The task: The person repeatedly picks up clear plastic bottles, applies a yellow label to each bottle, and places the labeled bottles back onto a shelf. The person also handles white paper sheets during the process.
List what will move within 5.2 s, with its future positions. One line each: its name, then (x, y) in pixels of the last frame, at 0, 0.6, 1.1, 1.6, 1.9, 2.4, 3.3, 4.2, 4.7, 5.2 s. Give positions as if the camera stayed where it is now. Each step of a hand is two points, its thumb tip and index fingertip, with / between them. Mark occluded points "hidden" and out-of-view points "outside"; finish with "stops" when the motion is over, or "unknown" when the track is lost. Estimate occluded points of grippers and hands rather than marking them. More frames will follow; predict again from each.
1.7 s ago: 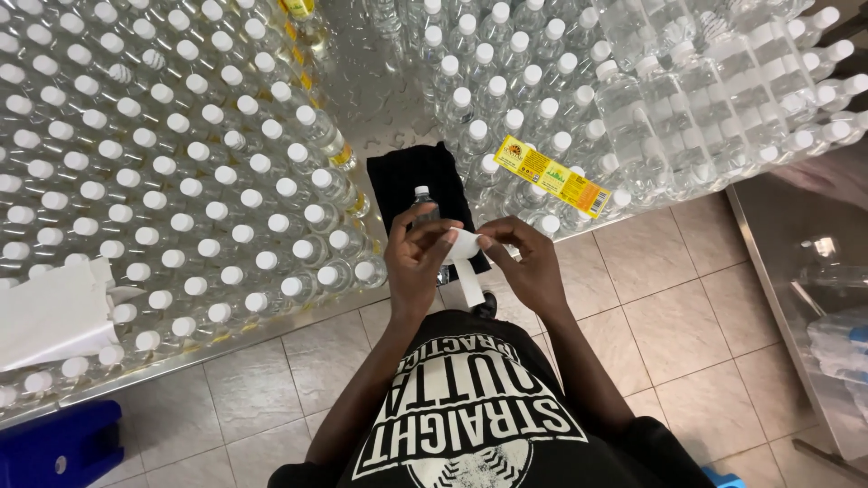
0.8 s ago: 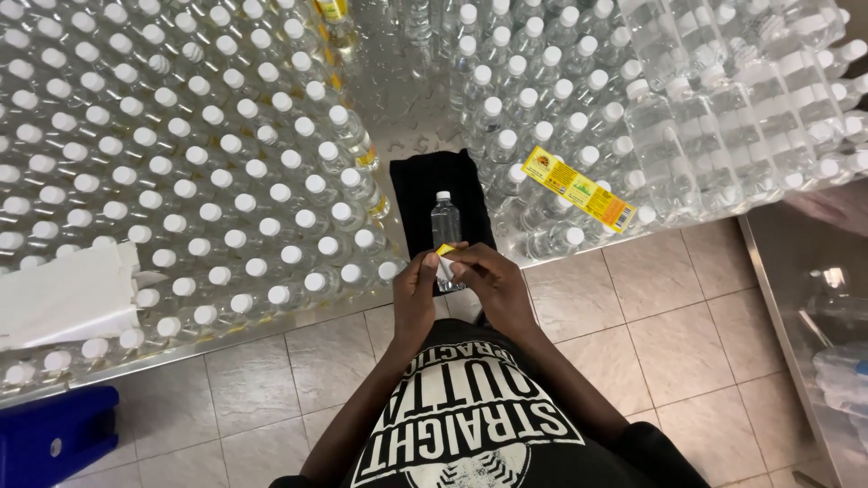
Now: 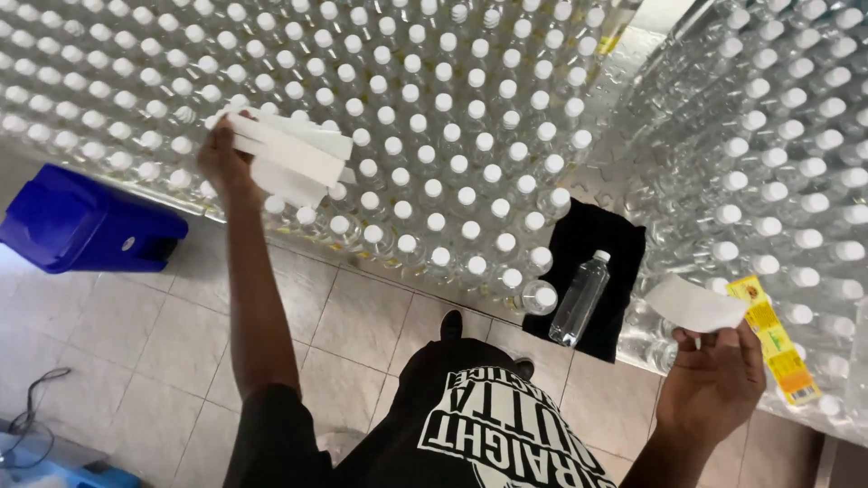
clear plastic bottle with white cap: (580, 298) (580, 298) (580, 298) (580, 298) (580, 298) (580, 298) (580, 298) (636, 316) (597, 300) (586, 320)
yellow label: (696, 305) (666, 319) (651, 309) (621, 325) (589, 327) (583, 327) (574, 324) (660, 366) (614, 343) (594, 364)
white backing paper strip: (285, 146) (317, 141) hidden hidden hidden hidden hidden hidden hidden hidden
left hand: (231, 122)/(237, 114) (611, 335)/(631, 298) (631, 314)/(622, 284) (596, 316)/(588, 309) (562, 323)/(563, 310) (559, 317)/(557, 313) (559, 318)/(550, 317) (644, 319)/(626, 262) (623, 309)/(601, 261) (610, 336)/(612, 280)
right hand: (722, 333)/(730, 327) (692, 353)/(701, 328) (664, 364)/(638, 353) (630, 328)/(623, 329) (592, 328)/(589, 329) (588, 329)/(585, 329) (584, 327)/(584, 328) (644, 388)/(681, 342) (591, 358)/(643, 332) (600, 372)/(613, 324)

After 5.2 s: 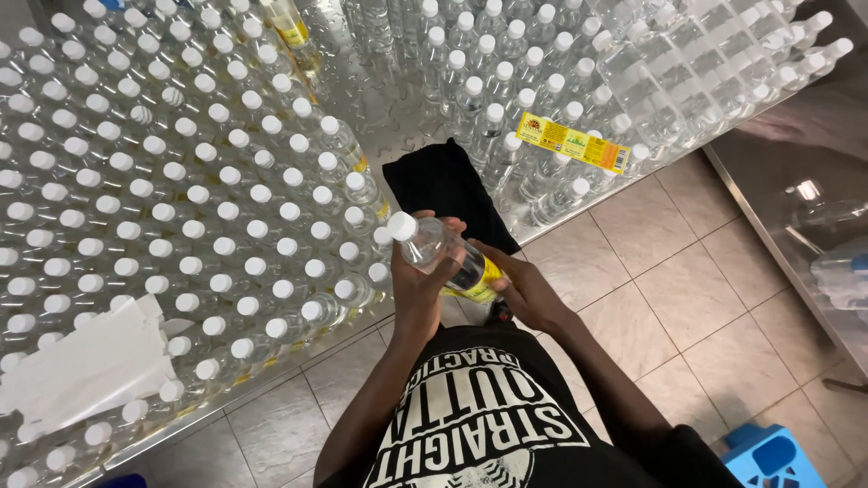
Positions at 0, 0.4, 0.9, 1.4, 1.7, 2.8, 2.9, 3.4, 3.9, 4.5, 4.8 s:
clear plastic bottle with white cap: (445, 258) (490, 265) (514, 242) (485, 229) (428, 102) (301, 33) stops
clear plastic bottle with white cap: hidden hidden hidden hidden hidden hidden hidden (386, 56) (463, 224) (461, 207) (461, 207)
yellow label: (481, 281) (418, 264) (457, 217) (458, 265) (413, 162) (310, 50) stops
yellow label: (572, 142) (572, 142) (572, 142) (572, 142) (572, 142) (572, 142) (572, 142) (572, 142) (572, 142) (579, 134) (596, 124)
left hand: (466, 255)/(434, 213) (513, 281)/(450, 200) (490, 272)/(475, 236) (490, 267)/(456, 230) (418, 245)/(374, 208) (351, 280)/(326, 263) (354, 283)/(329, 266) (357, 305)/(329, 277) (395, 332)/(385, 295) (461, 307)/(461, 280) (506, 290)/(510, 265)
right hand: (489, 284)/(474, 237) (468, 290)/(497, 224) (543, 234)/(570, 210) (469, 247)/(469, 182) (423, 91)/(415, 37) unknown

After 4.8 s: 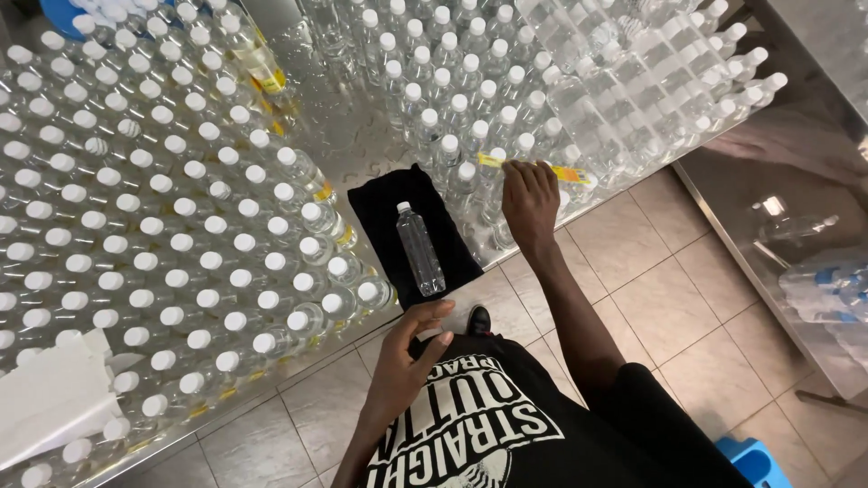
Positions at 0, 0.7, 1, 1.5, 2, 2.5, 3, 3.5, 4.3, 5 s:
yellow label: (537, 168) (504, 253) (494, 252) (508, 245) (472, 268) (451, 240) (371, 269) (411, 231) (439, 241) (453, 260)
white backing paper strip: hidden (494, 256) (482, 255) (485, 249) (464, 268) (435, 262) (310, 296) (58, 386) (82, 355) hidden
left hand: (448, 335)/(453, 308) (459, 250)/(452, 233) (472, 251)/(467, 236) (460, 255)/(455, 239) (447, 252)/(425, 226) (451, 273)/(446, 239) (267, 296)/(298, 290) outside (444, 269)/(431, 259) (429, 276)/(417, 268)
right hand: (510, 171)/(503, 168) (486, 249)/(489, 228) (475, 263)/(476, 245) (510, 235)/(510, 237) (490, 245)/(487, 237) (448, 258)/(446, 250) (442, 258)/(435, 250) (485, 226)/(485, 217) (467, 271)/(457, 258) (459, 263)/(462, 265)

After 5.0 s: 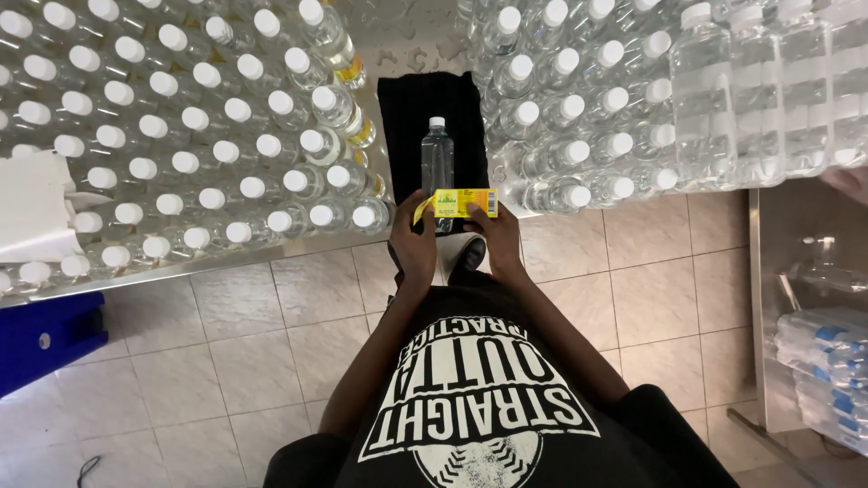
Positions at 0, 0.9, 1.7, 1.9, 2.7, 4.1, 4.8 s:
clear plastic bottle with white cap: (437, 169) (437, 169) (441, 173) (450, 172) (383, 196) (452, 229) (422, 115)
yellow label: (457, 205) (452, 203) (451, 199) (451, 200) (434, 218) (415, 176) (416, 175)
left hand: (429, 204)/(420, 191) (426, 204)/(417, 191) (431, 203)/(419, 202) (437, 204)/(425, 199) (406, 176)/(373, 141) (438, 260)/(414, 210) (443, 213)/(432, 153)
right hand: (467, 202)/(470, 204) (458, 201)/(464, 199) (446, 198)/(463, 197) (450, 199)/(470, 191) (409, 244)/(453, 198) (496, 233)/(545, 200) (440, 136)/(460, 59)

